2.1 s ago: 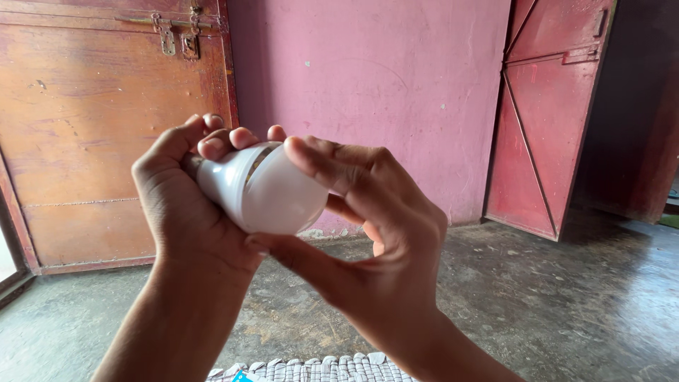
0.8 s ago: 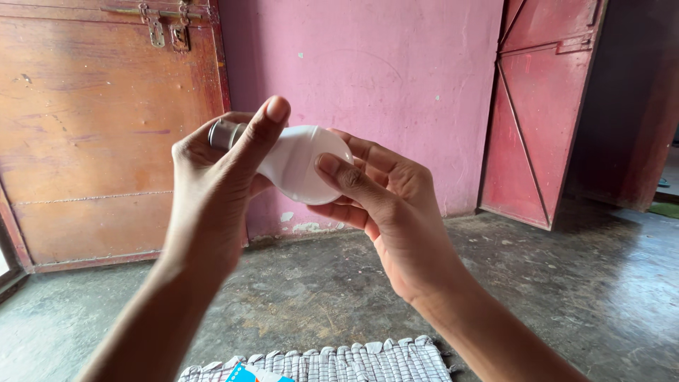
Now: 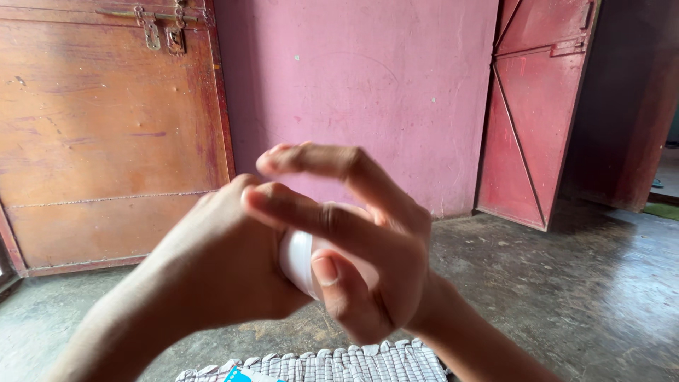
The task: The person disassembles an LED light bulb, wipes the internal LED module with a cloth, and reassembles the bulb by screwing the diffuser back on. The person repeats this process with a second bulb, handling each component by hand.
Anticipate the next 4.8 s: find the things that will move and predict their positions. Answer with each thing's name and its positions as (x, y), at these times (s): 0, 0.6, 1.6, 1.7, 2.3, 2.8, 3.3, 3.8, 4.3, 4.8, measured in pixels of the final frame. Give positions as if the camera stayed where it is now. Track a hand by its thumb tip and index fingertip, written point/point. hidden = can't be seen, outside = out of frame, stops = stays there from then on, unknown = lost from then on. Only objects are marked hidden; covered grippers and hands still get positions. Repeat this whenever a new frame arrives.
white LED bulb body with metal base: (293, 259) (310, 223) (307, 227) (311, 231) (276, 231) (277, 216) (259, 214) (265, 224) (272, 204) (275, 181)
white dome bulb diffuser: (334, 249) (358, 224) (353, 226) (354, 228) (292, 197) (314, 202) (299, 215) (296, 221) (306, 203) (323, 170)
left hand: (315, 272)/(318, 236) (322, 231)/(310, 196) (328, 240)/(316, 208) (328, 248)/(319, 205) (323, 223)/(306, 201) (305, 231)/(291, 191) (298, 228)/(277, 184) (271, 209)/(253, 189) (286, 215)/(278, 179) (297, 190)/(277, 165)
right hand: (311, 233)/(258, 189) (350, 195)/(303, 154) (336, 195)/(301, 180) (341, 194)/(304, 182) (319, 153)/(304, 118) (294, 223)/(294, 177) (284, 254)/(286, 181) (293, 221)/(294, 199) (284, 237)/(286, 164) (317, 167)/(305, 143)

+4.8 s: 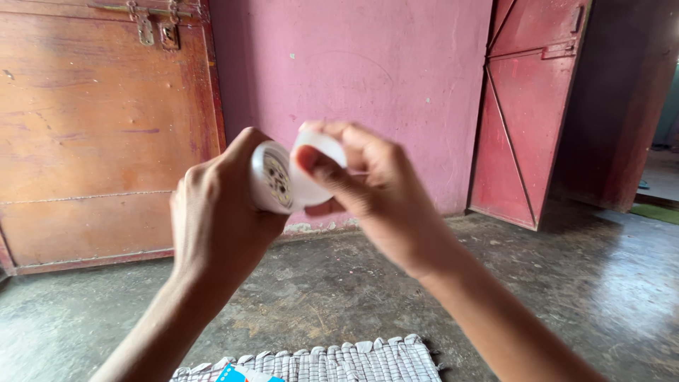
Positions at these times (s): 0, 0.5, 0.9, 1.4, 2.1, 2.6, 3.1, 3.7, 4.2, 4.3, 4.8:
white LED bulb body with metal base: (269, 178) (242, 180) (232, 175) (226, 204) (238, 169) (236, 197) (217, 206) (221, 189) (226, 206) (228, 207) (227, 213)
white dome bulb diffuser: (317, 167) (299, 146) (278, 174) (272, 194) (299, 172) (286, 194) (267, 212) (268, 204) (268, 216) (269, 217) (271, 227)
left hand: (292, 187)/(271, 163) (293, 181)/(255, 150) (283, 156)/(256, 130) (274, 155)/(243, 135) (238, 159)/(245, 143) (165, 111)/(175, 161) (185, 109)/(178, 142) (197, 75)/(190, 102) (175, 125)/(183, 155) (179, 127)/(186, 152) (214, 124)/(204, 145)
right hand: (311, 162)/(299, 141) (283, 209)/(285, 95) (263, 224)/(261, 125) (254, 242)/(281, 153) (289, 180)/(288, 143) (260, 223)/(286, 164) (243, 237)/(277, 177) (252, 231)/(284, 167) (259, 202)/(269, 182) (260, 204)/(266, 189) (248, 242)/(280, 184)

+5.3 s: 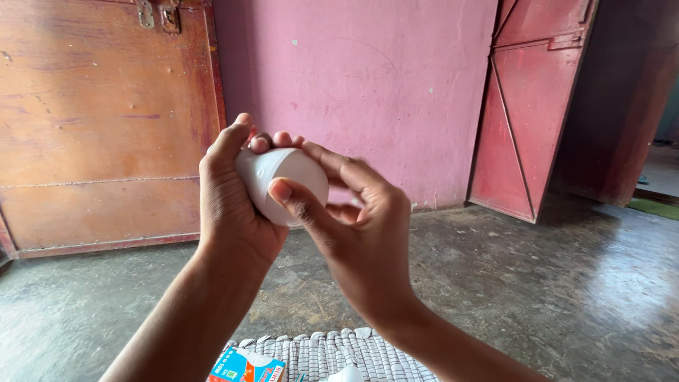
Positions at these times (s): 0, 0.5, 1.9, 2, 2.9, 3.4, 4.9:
white LED bulb body with metal base: (257, 173) (313, 172) (346, 198) (324, 198) (293, 192) (295, 222) (239, 204)
white dome bulb diffuser: (299, 185) (359, 188) (374, 201) (357, 195) (331, 187) (344, 221) (278, 207)
left hand: (246, 119)/(253, 146) (299, 132)/(319, 136) (340, 216)/(349, 158) (350, 227)/(342, 180) (320, 188)/(311, 170) (329, 232)/(325, 188) (290, 216)/(273, 175)
right hand: (277, 187)/(298, 145) (363, 142)/(334, 121) (384, 153)/(366, 128) (372, 148)/(345, 135) (321, 174)/(315, 160) (322, 222)/(323, 184) (280, 240)/(257, 176)

